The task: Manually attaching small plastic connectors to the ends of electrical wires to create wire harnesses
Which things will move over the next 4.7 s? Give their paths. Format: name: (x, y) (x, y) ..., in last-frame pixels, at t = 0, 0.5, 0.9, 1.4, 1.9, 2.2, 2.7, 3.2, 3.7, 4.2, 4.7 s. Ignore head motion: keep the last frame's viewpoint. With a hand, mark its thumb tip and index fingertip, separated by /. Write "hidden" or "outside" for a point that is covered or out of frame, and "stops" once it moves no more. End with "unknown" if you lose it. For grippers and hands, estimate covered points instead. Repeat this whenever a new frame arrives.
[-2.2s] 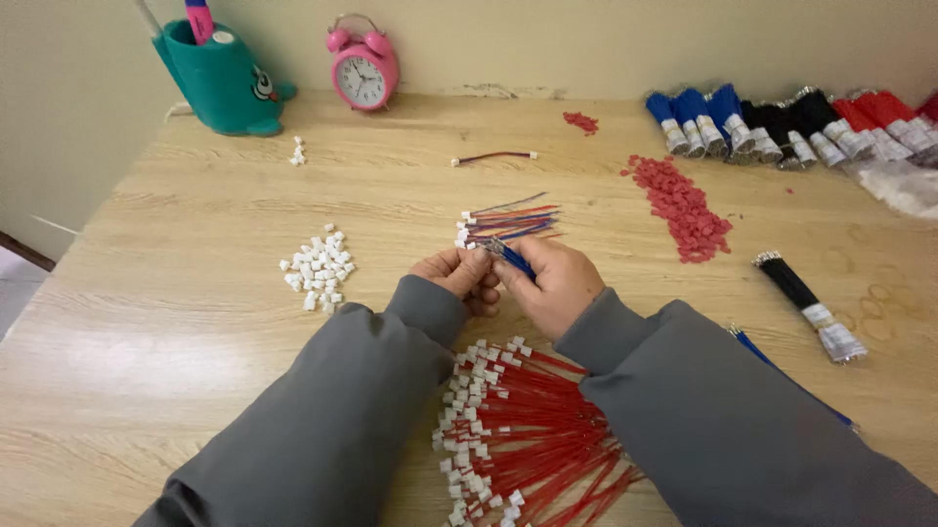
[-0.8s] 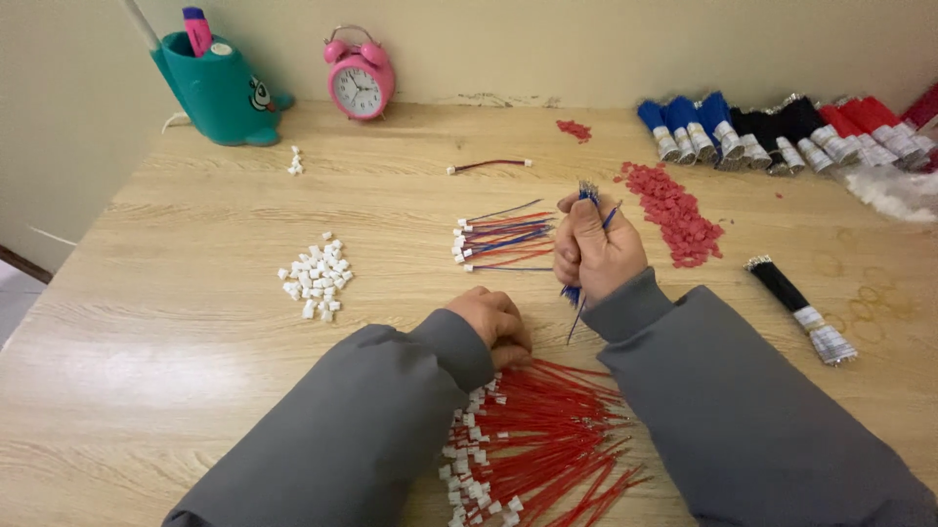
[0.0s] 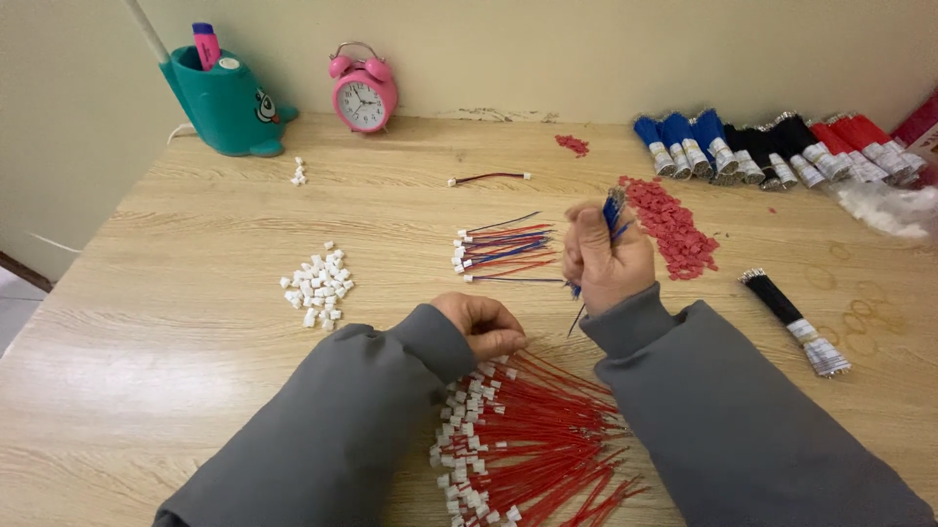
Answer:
bundle of blue wires: (604, 234) (569, 247) (573, 249) (570, 269) (640, 227) (596, 238) (583, 267) (551, 280) (542, 284) stops
red wire with white connector: (539, 359) (541, 356) (543, 354) (505, 275) (521, 276) hidden hidden hidden hidden hidden hidden
red wire with white connector: hidden hidden hidden hidden hidden hidden (551, 355) (532, 316) (521, 318) (513, 302) (515, 300)
left hand: (522, 340)/(520, 335) (543, 343)/(538, 341) (543, 338)/(537, 339) (485, 296)/(485, 288) (477, 289)/(486, 276) (533, 311)/(540, 286) (517, 335)/(513, 323) (512, 299)/(510, 291) (501, 299)/(500, 295) (486, 286)/(495, 276) (488, 289)/(497, 281)
right hand: (591, 207)/(569, 217) (559, 226)/(545, 211) (569, 217)/(533, 227) (561, 243)/(544, 249) (626, 213)/(602, 222) (570, 231)/(571, 242) (556, 267)/(562, 282) (524, 286)/(531, 297) (514, 299)/(516, 284) (516, 289)/(517, 280) (516, 290)/(518, 286)

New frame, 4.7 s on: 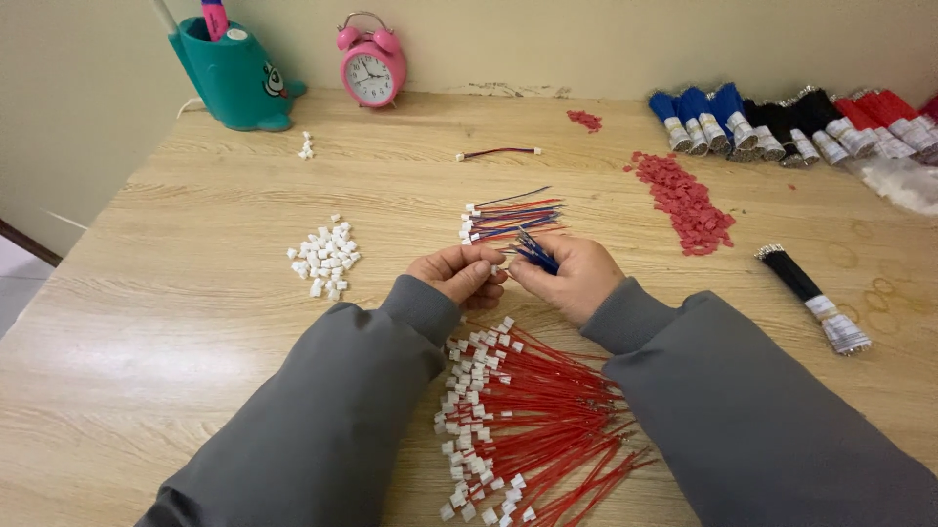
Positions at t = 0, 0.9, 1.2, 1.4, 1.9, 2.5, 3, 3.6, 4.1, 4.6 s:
bundle of blue wires: (538, 256) (584, 213) (589, 200) (557, 227) (533, 261) (531, 262) (542, 251) (535, 258) (531, 263) (551, 236)
red wire with white connector: (513, 272) (516, 263) (506, 253) (506, 253) hidden hidden hidden hidden hidden hidden
red wire with white connector: hidden (510, 332) (510, 332) (512, 331) (514, 288) (515, 289) (514, 282) (510, 277) (510, 277) (519, 272)
left hand: (488, 266)/(497, 258) (469, 255)/(473, 245) (465, 302)/(475, 268) (466, 330)/(469, 308) (490, 294)/(492, 272) (500, 278)/(499, 272) (492, 271)/(493, 263) stops
right hand: (515, 264)/(517, 261) (559, 202)/(552, 218) (572, 195)/(563, 208) (538, 227)/(533, 239) (510, 262)/(519, 284) (510, 268)/(520, 283) (517, 265)/(519, 252) (509, 269)/(509, 263) (508, 270)/(513, 268) (534, 236)/(529, 247)

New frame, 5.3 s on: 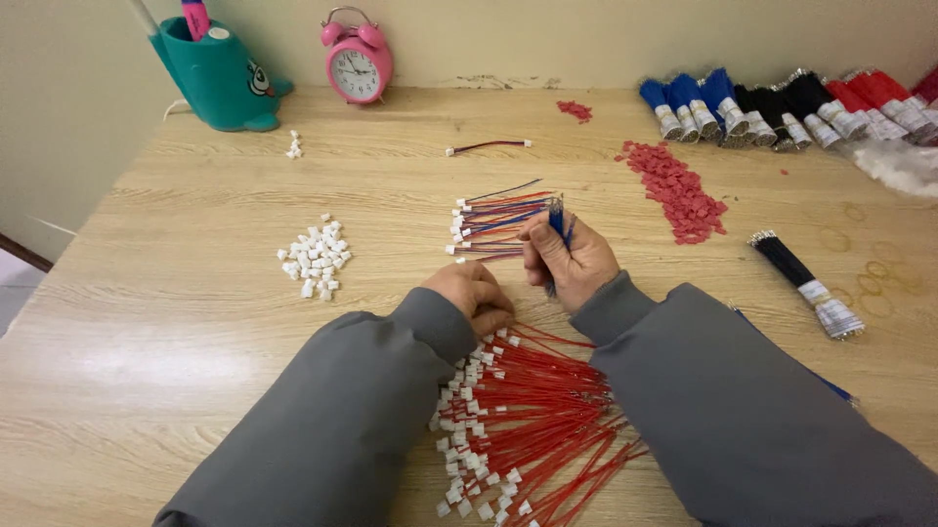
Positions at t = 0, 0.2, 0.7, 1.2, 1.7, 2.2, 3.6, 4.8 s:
bundle of blue wires: (557, 231) (558, 221) (523, 258) (520, 258) (531, 249) (530, 249) (564, 216) (530, 251)
red wire with white connector: (545, 334) (544, 331) (513, 283) (512, 286) (510, 279) (504, 273) (510, 267) hidden
left hand: (506, 315)/(508, 306) (504, 311)/(506, 307) (487, 263)/(488, 252) (486, 264)/(487, 261) (479, 258)/(486, 258) (476, 255)/(487, 257) (465, 245)/(466, 243) (494, 273)/(496, 261)
right hand: (536, 223)/(522, 232) (540, 217)/(526, 223) (502, 264)/(498, 265) (497, 259)/(503, 271) (507, 264)/(508, 254) (510, 274)/(511, 268) (545, 210)/(541, 245) (510, 252)/(513, 269)

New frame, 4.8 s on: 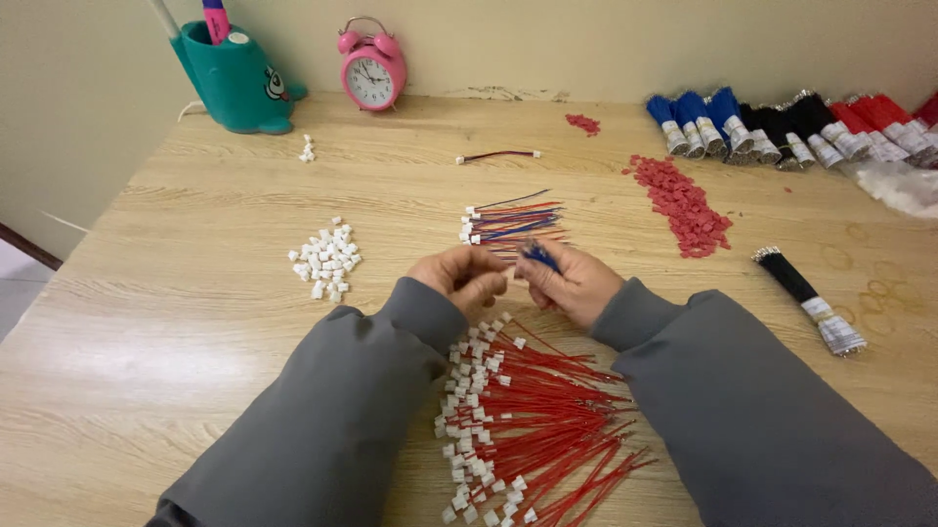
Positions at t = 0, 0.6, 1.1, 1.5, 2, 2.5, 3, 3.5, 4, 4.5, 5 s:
bundle of blue wires: (541, 259) (532, 275) (538, 268) (537, 264) (546, 256) (545, 259) (549, 257) (546, 262) (536, 269) (572, 228) (604, 225)
red wire with white connector: (514, 293) (514, 294) (523, 297) (525, 297) (535, 301) (536, 298) (535, 298) (538, 304) (528, 307) (528, 281) (513, 266)
left hand: (504, 280)/(506, 267) (508, 278)/(506, 270) (499, 272)/(501, 270) (500, 270)/(500, 267) (501, 269)/(504, 268) (490, 265)/(501, 265) (490, 264)/(500, 262) (489, 263)/(501, 263) (497, 268)/(504, 267) (484, 251)/(486, 248) (510, 313)/(517, 289)
right hand: (521, 260)/(524, 276) (511, 283)/(521, 305) (515, 273)/(520, 284) (510, 270)/(515, 283) (517, 267)/(521, 266) (518, 269)/(522, 270) (520, 275)/(522, 267) (523, 273)/(522, 268) (517, 279)/(522, 277) (551, 223)/(542, 240) (579, 209)/(559, 225)

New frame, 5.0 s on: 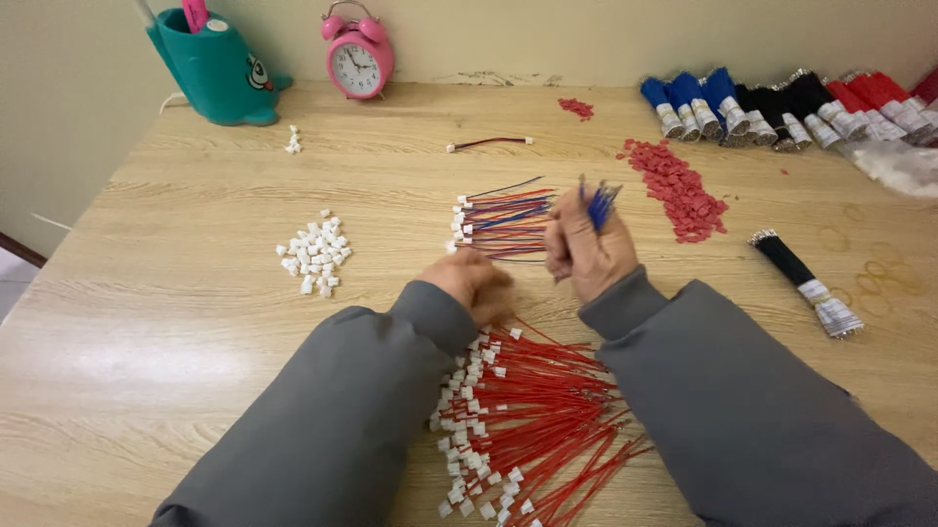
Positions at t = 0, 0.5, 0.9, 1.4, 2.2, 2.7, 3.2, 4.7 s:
bundle of blue wires: (596, 212) (549, 238) (536, 254) (538, 249) (535, 250) (542, 248) (539, 250) (593, 212)
red wire with white connector: hidden (530, 301) (516, 284) (513, 289) (515, 283) (510, 275) (509, 273) (510, 259)
left hand: (503, 305)/(510, 280) (500, 298)/(504, 284) (494, 263)/(493, 248) (490, 258)/(494, 257) (491, 259)/(494, 256) (481, 260)/(490, 254) (481, 261)/(489, 254) (492, 266)/(490, 227)
right hand: (571, 196)/(551, 213) (523, 235)/(513, 235) (510, 260)/(511, 268) (511, 252)/(507, 272) (508, 255)/(511, 268) (509, 268)/(511, 259) (511, 270)/(511, 265) (567, 200)/(546, 204)

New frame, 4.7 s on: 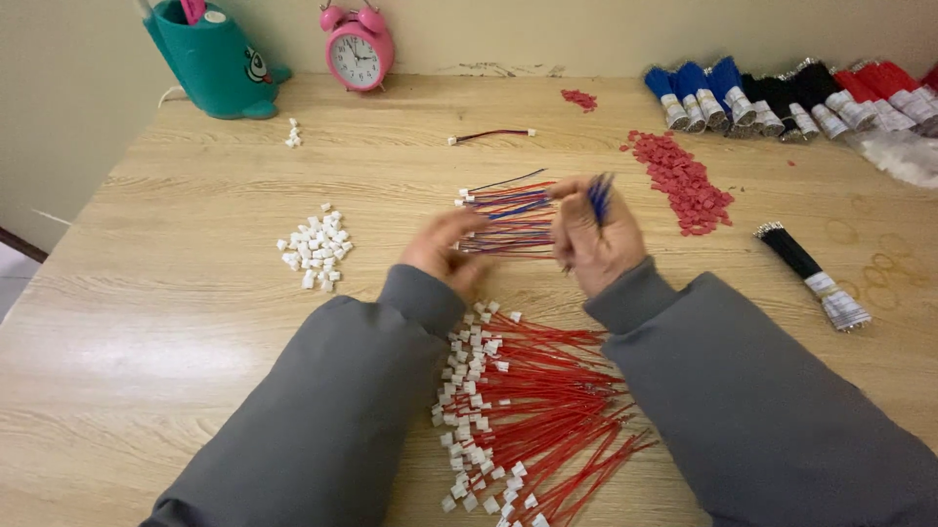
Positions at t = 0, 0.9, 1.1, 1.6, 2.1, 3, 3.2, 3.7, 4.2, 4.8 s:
bundle of blue wires: (598, 205) (507, 220) (519, 218) (530, 248) (532, 243) (535, 242) (531, 243) (541, 222) (570, 215) (615, 190)
pile of red and blue wire harnesses: (511, 218) (498, 209) (501, 199) stops
red wire with white connector: hidden (547, 301) (523, 279) (513, 266) (511, 266) (509, 264) (509, 263) (505, 243) (512, 271) (510, 236)
left hand: (494, 260)/(492, 221) (523, 292)/(526, 283) (494, 273)/(500, 263) (495, 265)/(496, 257) (493, 258)/(494, 253) (481, 254)/(484, 235) (483, 255)/(483, 235) (476, 240)/(473, 223) (488, 269)/(485, 237) (474, 251)/(473, 246)
right hand: (571, 193)/(550, 197) (489, 225)/(495, 221) (497, 230)/(507, 231) (499, 264)/(509, 263) (497, 258)/(505, 250) (505, 256)/(507, 251) (508, 257)/(513, 251) (518, 224)/(517, 238) (545, 194)/(531, 198) (607, 153)/(581, 157)

